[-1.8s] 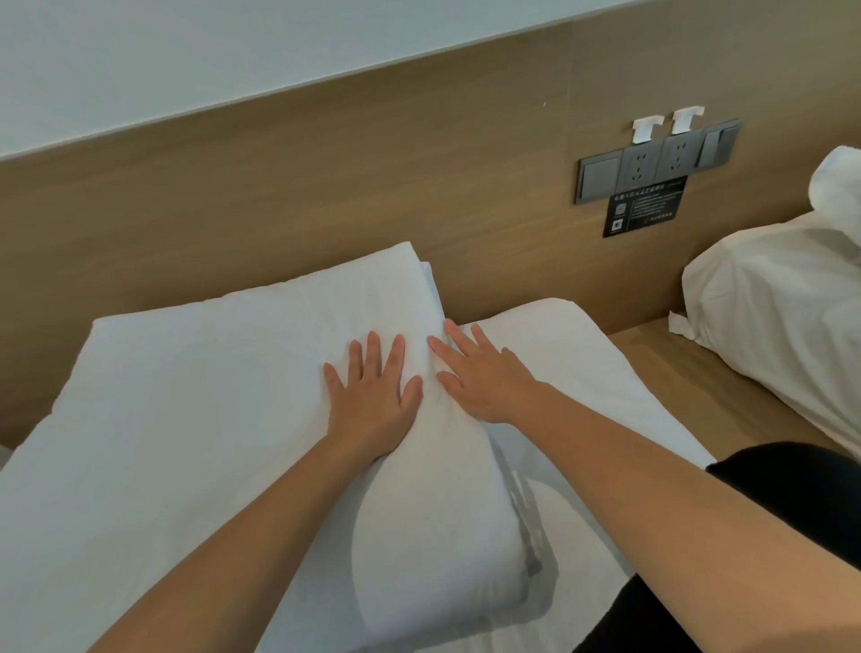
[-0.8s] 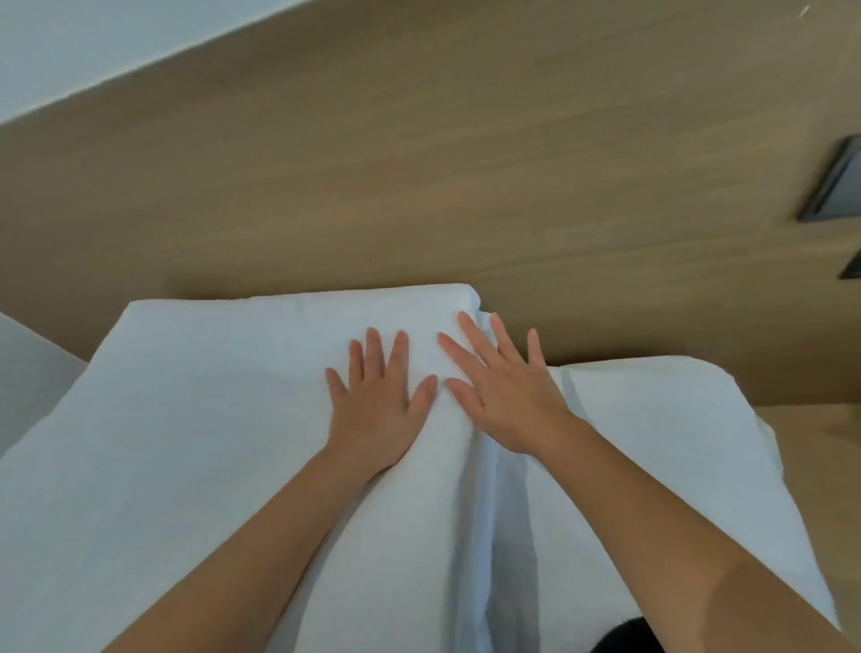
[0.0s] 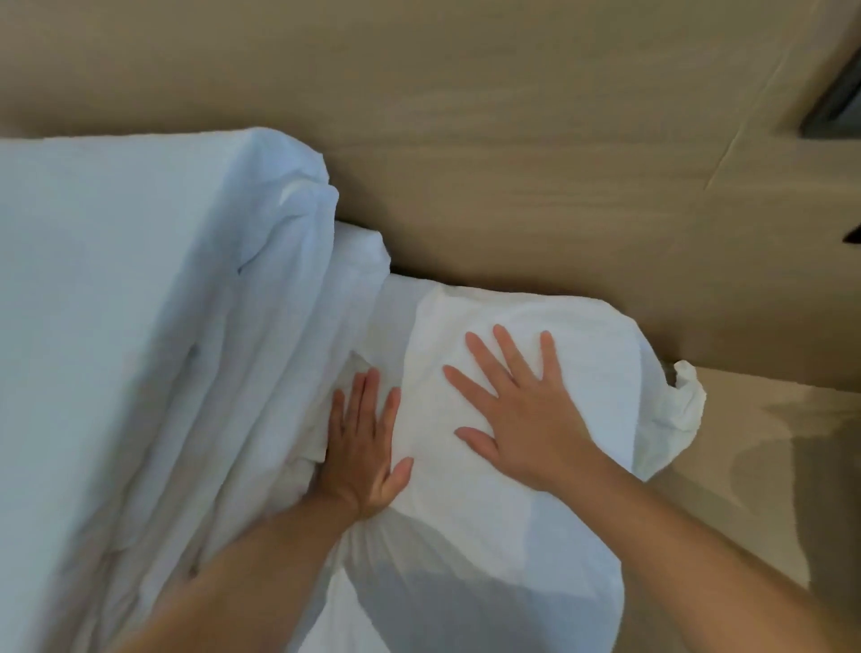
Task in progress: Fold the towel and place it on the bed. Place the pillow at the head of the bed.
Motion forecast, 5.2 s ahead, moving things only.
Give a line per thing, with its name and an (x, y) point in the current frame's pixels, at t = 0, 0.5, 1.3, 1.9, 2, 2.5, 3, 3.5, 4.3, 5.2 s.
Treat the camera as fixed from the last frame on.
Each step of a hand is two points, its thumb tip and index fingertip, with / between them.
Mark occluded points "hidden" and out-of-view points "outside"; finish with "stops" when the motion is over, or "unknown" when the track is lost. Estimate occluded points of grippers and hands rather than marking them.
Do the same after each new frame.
left hand: (408, 461)/(393, 392) (404, 431)/(373, 369) outside outside (24, 387)/outside outside (22, 509)/outside outside outside unknown
right hand: (459, 423)/(457, 370) (456, 393)/(449, 341) (16, 222)/outside (22, 295)/outside (108, 284)/(86, 256) (112, 316)/(96, 289) (112, 382)/(88, 350) (116, 289)/(97, 260) (230, 336)/(197, 269) unknown

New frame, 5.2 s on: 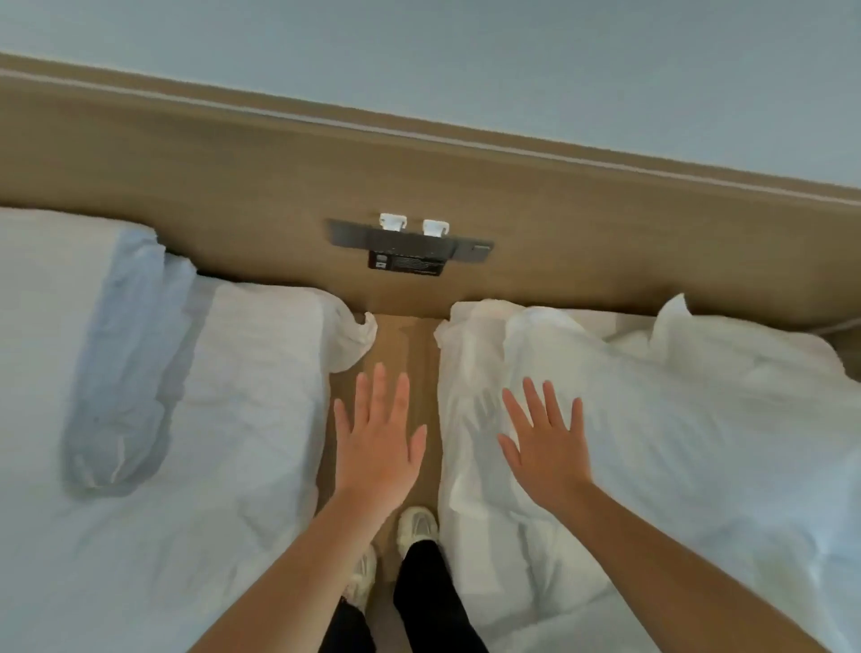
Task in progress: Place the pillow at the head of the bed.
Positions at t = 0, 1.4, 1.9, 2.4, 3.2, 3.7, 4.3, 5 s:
left hand: (421, 420)/(399, 376) outside outside outside outside/(187, 616) outside outside outside
right hand: (502, 426)/(515, 411) outside outside outside outside/(437, 599) (84, 382)/(138, 348) outside (1, 196)/outside

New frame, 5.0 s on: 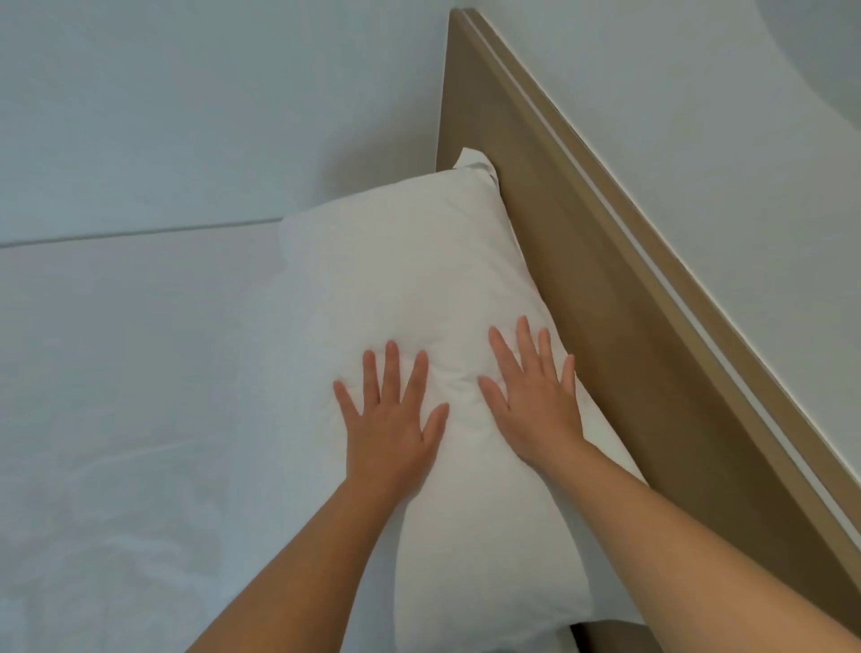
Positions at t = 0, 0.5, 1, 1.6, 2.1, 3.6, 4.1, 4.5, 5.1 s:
white pillow: (444, 377) (395, 347) stops
left hand: (441, 401)/(419, 349) (445, 466)/(423, 409) unknown
right hand: (486, 375)/(501, 326) (531, 459)/(546, 415) unknown

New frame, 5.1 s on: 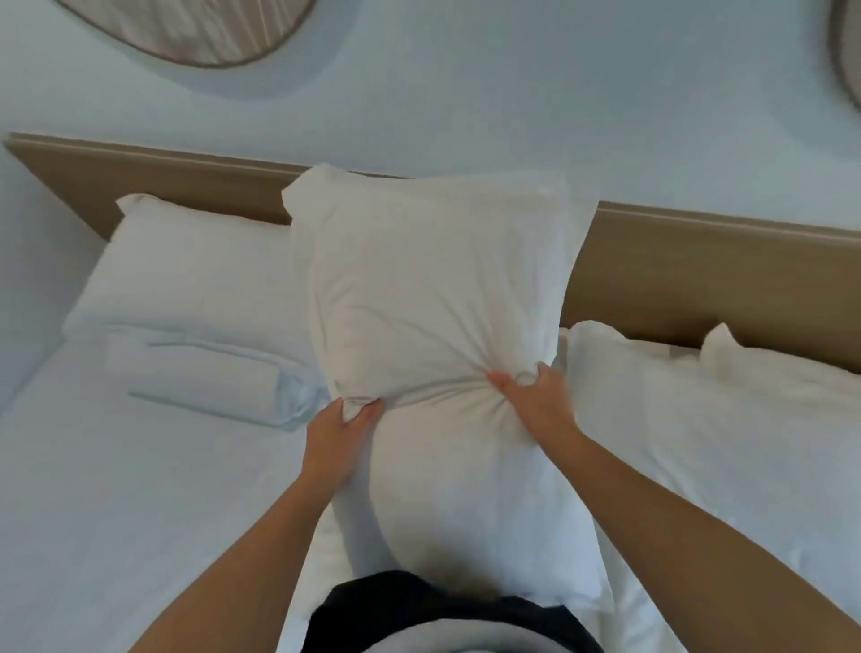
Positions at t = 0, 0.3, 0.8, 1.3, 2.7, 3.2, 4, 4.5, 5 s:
white pillow: (437, 390) (339, 347) (246, 241) (168, 200) (202, 222) (192, 245) stops
left hand: (379, 399)/(373, 411) (281, 376)/(285, 393) (173, 283)/(197, 305) (143, 213)/(114, 248) (171, 213)/(133, 207) (163, 218)/(126, 212) (181, 238)/(156, 232) (242, 273)/(212, 261) (358, 283)/(345, 271)
right hand: (489, 366)/(523, 365) (378, 313)/(415, 305) (227, 191)/(242, 190) (149, 174)/(148, 147) (186, 197)/(174, 182) (176, 225)/(167, 209) (207, 228)/(195, 219) (281, 258)/(272, 237) (407, 286)/(410, 273)

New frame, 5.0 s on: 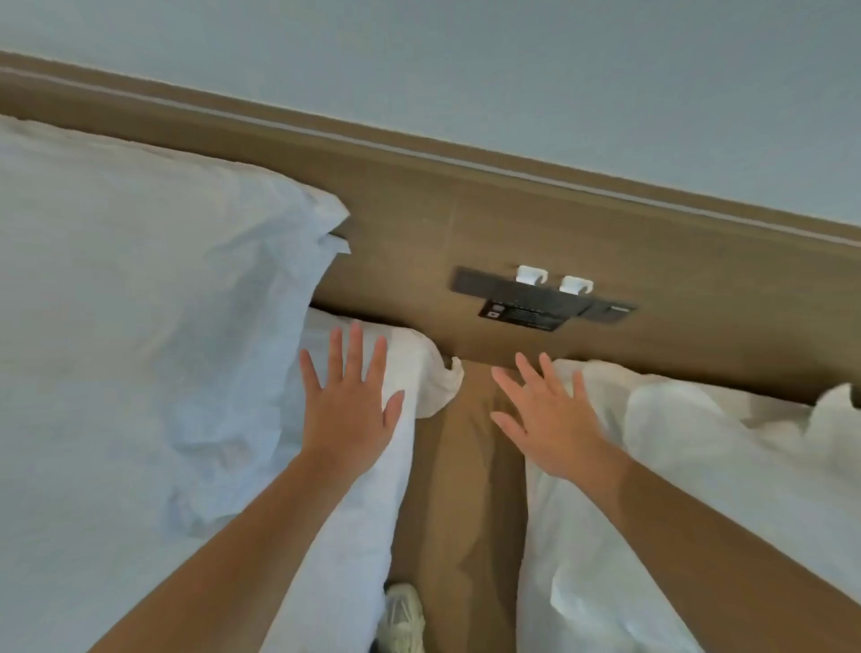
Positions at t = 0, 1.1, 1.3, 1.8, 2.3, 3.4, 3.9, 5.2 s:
white pillow: (747, 498) (747, 498) outside outside outside outside outside hidden
left hand: (400, 384)/(376, 342) outside outside outside outside outside outside outside/(750, 634)
right hand: (491, 405)/(494, 362) outside outside outside outside outside outside outside

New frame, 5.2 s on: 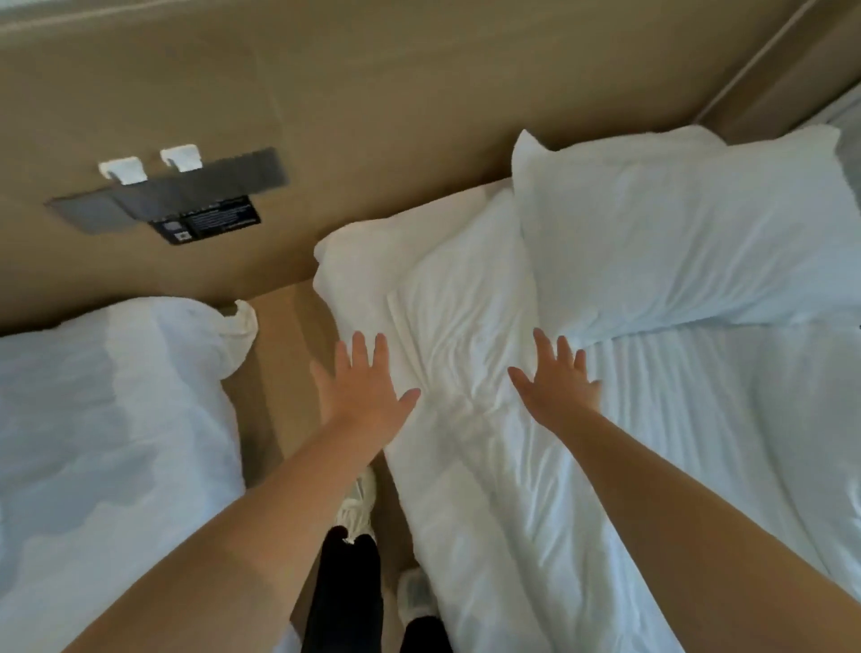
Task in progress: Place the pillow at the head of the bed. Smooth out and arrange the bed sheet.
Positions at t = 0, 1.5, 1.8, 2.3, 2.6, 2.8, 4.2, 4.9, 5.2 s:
white pillow: (686, 236) (643, 304) (639, 369) (638, 391) (614, 383) (600, 410) hidden hidden hidden
left hand: (420, 379)/(379, 325) (498, 359)/(494, 348) (550, 377)/(539, 340) (575, 365)/(543, 311) (584, 333)/(540, 322) (551, 350)/(527, 350) unknown
right hand: (512, 367)/(540, 327) (569, 409)/(569, 431) (541, 516)/(539, 537) (655, 434)/(655, 481) (635, 429)/(632, 445) (626, 457)/(624, 467) outside outside outside

